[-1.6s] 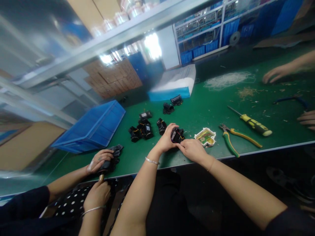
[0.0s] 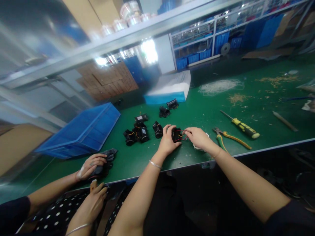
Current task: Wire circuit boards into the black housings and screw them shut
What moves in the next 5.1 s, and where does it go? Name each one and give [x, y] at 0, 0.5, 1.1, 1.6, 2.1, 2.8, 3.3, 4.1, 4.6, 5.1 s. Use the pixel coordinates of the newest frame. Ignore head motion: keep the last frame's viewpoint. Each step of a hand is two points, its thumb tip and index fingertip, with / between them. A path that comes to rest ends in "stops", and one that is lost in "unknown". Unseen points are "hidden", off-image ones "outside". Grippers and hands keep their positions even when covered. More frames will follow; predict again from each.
white-framed circuit board with wires: [203, 143] [197, 146] [195, 151] [183, 146] [182, 153] [189, 159] [184, 156] hidden hidden [188, 156]
right hand: [185, 133]/[182, 137] [185, 127]/[185, 135] [181, 140]/[185, 148] [184, 118]/[183, 129] [188, 130]/[189, 143] [177, 141]/[182, 148] [179, 139]/[183, 147] unknown

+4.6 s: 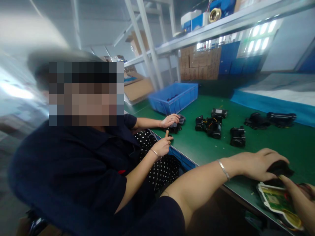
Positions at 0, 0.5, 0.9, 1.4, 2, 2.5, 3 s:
white-framed circuit board with wires: hidden [281, 204] outside outside hidden hidden hidden
black plastic housing: [280, 169] [281, 170] [266, 164] [265, 164] [265, 163] [264, 161] [262, 159]
left hand: [280, 177]/[293, 164] [281, 178]/[296, 165] [271, 168]/[276, 153] [270, 162]/[273, 149] [272, 158]/[270, 147] [270, 156]/[270, 146] [269, 154]/[267, 144]

